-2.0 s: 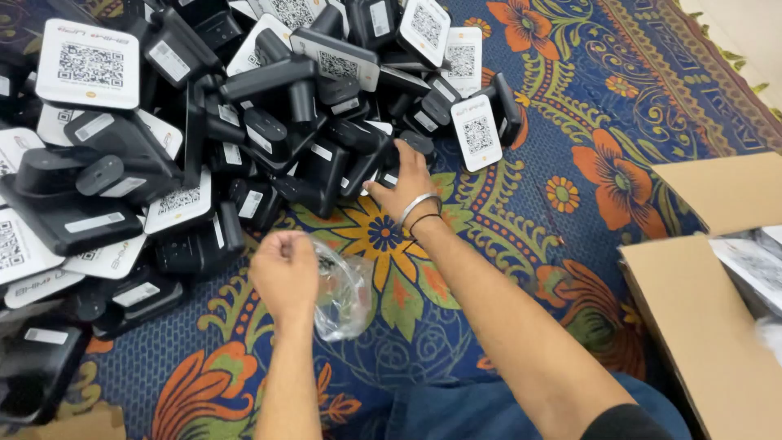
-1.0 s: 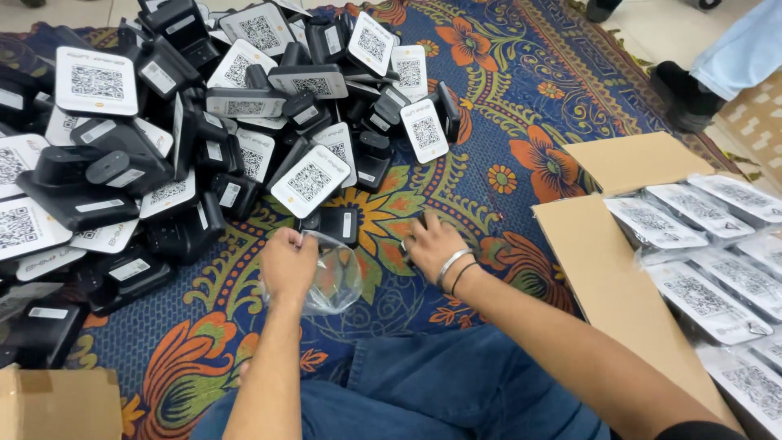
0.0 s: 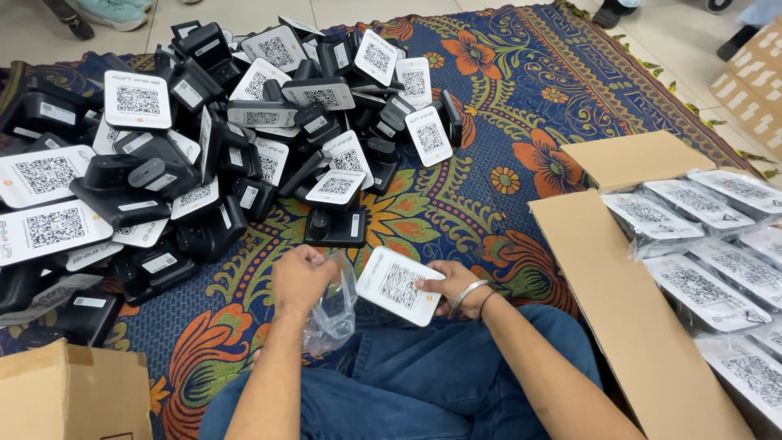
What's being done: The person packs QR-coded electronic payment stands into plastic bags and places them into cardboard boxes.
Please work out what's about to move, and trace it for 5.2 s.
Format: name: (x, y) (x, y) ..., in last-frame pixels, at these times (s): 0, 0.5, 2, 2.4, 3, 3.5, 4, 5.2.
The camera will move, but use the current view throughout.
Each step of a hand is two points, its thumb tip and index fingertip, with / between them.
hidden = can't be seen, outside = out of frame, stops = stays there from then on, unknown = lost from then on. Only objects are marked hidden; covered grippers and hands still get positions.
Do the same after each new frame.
black payment stand with white QR face: (400, 285) (381, 291) (367, 283) (373, 266) (352, 249) (376, 256) (398, 284) (468, 255)
clear plastic bag: (330, 308) (332, 321) (366, 286) (387, 284) (361, 266) (377, 278) (399, 295) (462, 247)
left hand: (333, 264)/(321, 269) (334, 257)/(338, 259) (437, 315)/(434, 318) (379, 263)/(378, 268) (352, 255)/(355, 259) (368, 261)/(373, 269) (378, 300)/(373, 282) (447, 272)/(451, 256)
right hand: (417, 284)/(418, 279) (402, 296)/(387, 288) (400, 300)/(392, 277) (406, 284)/(397, 268) (411, 281)/(414, 282) (409, 278)/(390, 295) (412, 294)/(433, 282) (476, 277)/(463, 268)

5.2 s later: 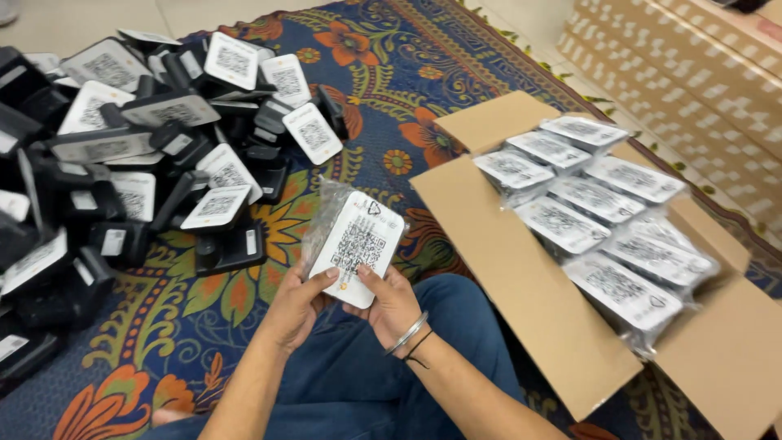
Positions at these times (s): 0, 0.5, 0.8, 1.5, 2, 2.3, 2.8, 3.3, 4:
black payment stand with white QR face: (358, 247) (552, 292) (731, 236) (672, 239) (707, 234) (707, 234) hidden hidden hidden
clear plastic bag: (349, 241) (557, 289) (726, 242) (678, 239) (709, 235) (709, 235) hidden hidden hidden
left hand: (337, 269)/(341, 251) (521, 261)/(542, 258) (656, 208)/(670, 224) (672, 320)/(655, 264) (587, 267)/(582, 264) (329, 236)/(323, 252) outside outside outside
right hand: (365, 266)/(355, 260) (618, 276)/(569, 256) outside/(740, 222) (711, 236)/(734, 247) (671, 178)/(676, 179) (449, 193)/(453, 194) outside outside outside

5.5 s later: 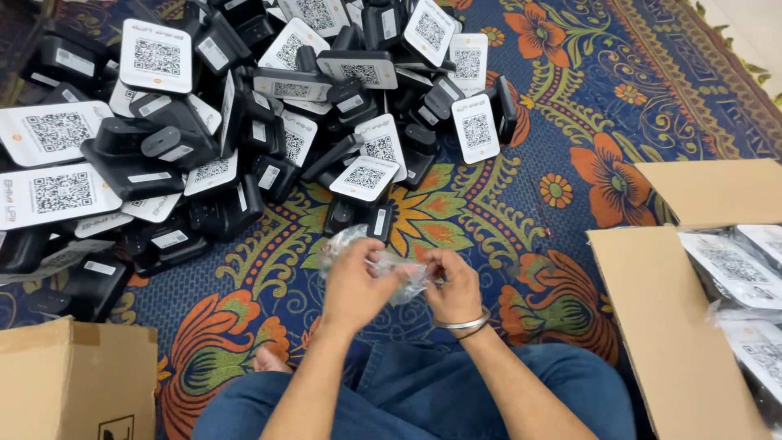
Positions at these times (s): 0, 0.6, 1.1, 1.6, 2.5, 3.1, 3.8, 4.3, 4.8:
black payment stand with white QR face: (364, 178) (364, 178) (364, 178) (364, 178) (380, 179) (390, 309) (390, 270) (414, 256) (365, 277)
clear plastic bag: (379, 263) (388, 314) (373, 268) (362, 285) (320, 280) (341, 315) (371, 251) (404, 259) (366, 274)
left hand: (408, 269)/(380, 246) (391, 266)/(393, 270) (366, 270)/(361, 270) (339, 272)/(336, 261) (349, 252)/(341, 253) (348, 261)/(354, 258) (417, 299)/(417, 293) (452, 334)/(454, 323) (439, 311)/(435, 305)
right hand: (429, 276)/(429, 260) (420, 270)/(413, 277) (412, 292)/(418, 272) (403, 284)/(407, 278) (394, 196)/(392, 199) (424, 307)/(401, 285) (419, 298)/(411, 288) (439, 284)/(420, 279) (417, 299)/(405, 298)

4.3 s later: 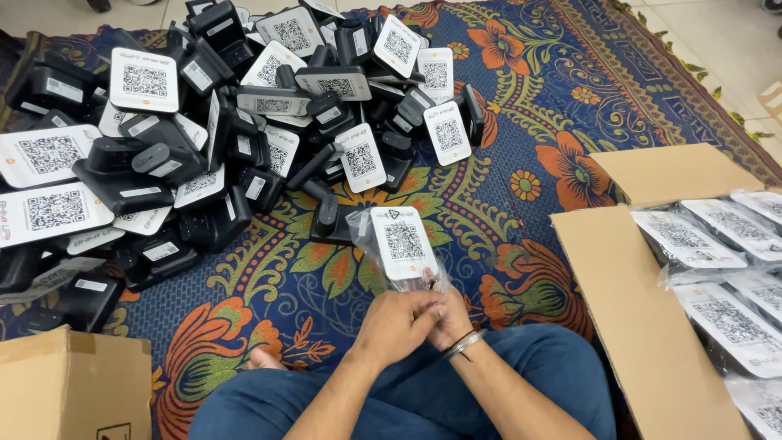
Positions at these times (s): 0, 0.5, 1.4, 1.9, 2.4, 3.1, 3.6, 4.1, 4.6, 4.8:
black payment stand with white QR face: (402, 243) (358, 268) (390, 239) (361, 244) (307, 237) (374, 246) (405, 274) (392, 274) (466, 266) (548, 281)
clear plastic bag: (393, 248) (358, 267) (398, 258) (383, 266) (341, 252) (377, 270) (405, 285) (394, 280) (471, 267) (558, 283)
left hand: (441, 309)/(442, 301) (428, 291)/(424, 288) (389, 263)/(389, 279) (377, 262)/(379, 260) (328, 246)/(335, 245) (380, 265)/(380, 263) (385, 292)/(377, 286) (379, 283)/(369, 280) (414, 277)/(416, 256) (481, 293)/(481, 264)
right hand: (427, 271)/(410, 268) (408, 288)/(397, 289) (419, 265)/(409, 256) (417, 271)/(418, 270) (440, 258)/(442, 253) (420, 261)/(402, 287) (412, 286)/(436, 288) (402, 287)/(403, 270) (454, 304)/(443, 271) (532, 298)/(585, 247)

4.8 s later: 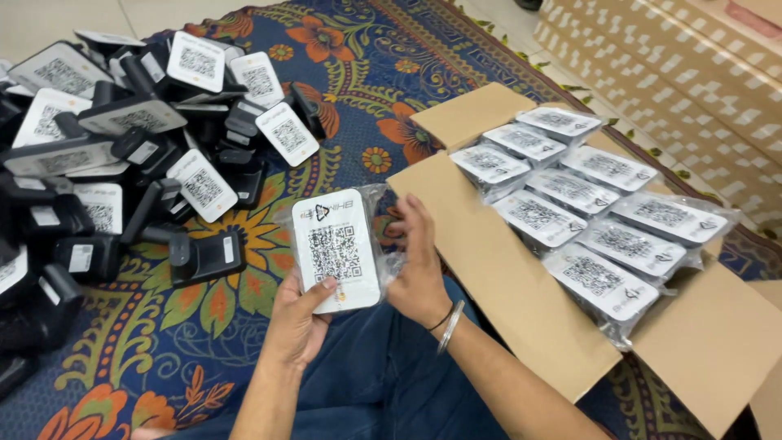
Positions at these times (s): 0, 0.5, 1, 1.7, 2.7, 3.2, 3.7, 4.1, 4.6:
black payment stand with white QR face: (336, 251) (463, 238) (519, 138) (473, 134) (494, 145) stops
clear plastic bag: (342, 249) (453, 233) (507, 139) (466, 138) (492, 154) stops
clear plastic bag: hidden hidden hidden hidden hidden hidden outside outside (74, 372)
left hand: (333, 278)/(329, 252) (453, 254)/(446, 221) (529, 197)/(508, 161) (469, 192)/(456, 173) (108, 285)/(120, 311) outside outside outside outside/(0, 387)
right hand: (372, 266)/(385, 207) (466, 258)/(466, 238) (498, 164)/(545, 123) (453, 162)/(489, 122) (201, 302)/(201, 258) outside outside outside (138, 355)/(137, 352)

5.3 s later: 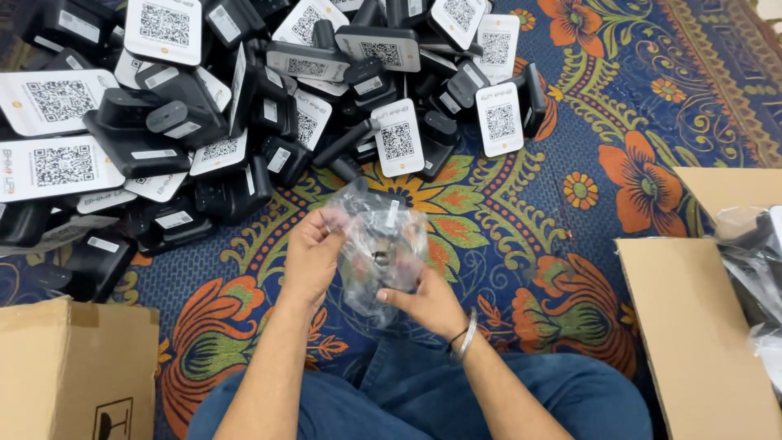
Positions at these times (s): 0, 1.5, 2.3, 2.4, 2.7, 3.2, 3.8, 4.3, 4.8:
black payment stand with white QR face: (373, 216) (373, 216) (373, 216) (373, 216) (373, 216) (373, 216) (373, 216) (359, 207) (409, 227)
clear plastic bag: (376, 251) (329, 290) (362, 279) (356, 288) (379, 299) (356, 293) (360, 288) (280, 260) (333, 257)
left hand: (347, 230)/(349, 223) (378, 271)/(377, 267) (349, 267)/(352, 255) (348, 259)/(351, 248) (355, 277)/(365, 264) (330, 259)/(332, 250) (338, 255)/(344, 245) (322, 243)/(315, 224) (310, 218)/(312, 214)
right hand: (383, 291)/(384, 284) (410, 290)/(414, 275) (416, 282)/(437, 257) (404, 289)/(408, 281) (415, 276)/(411, 276) (401, 287)/(400, 289) (394, 287)/(392, 287) (374, 244)/(372, 189) (433, 224)/(426, 221)

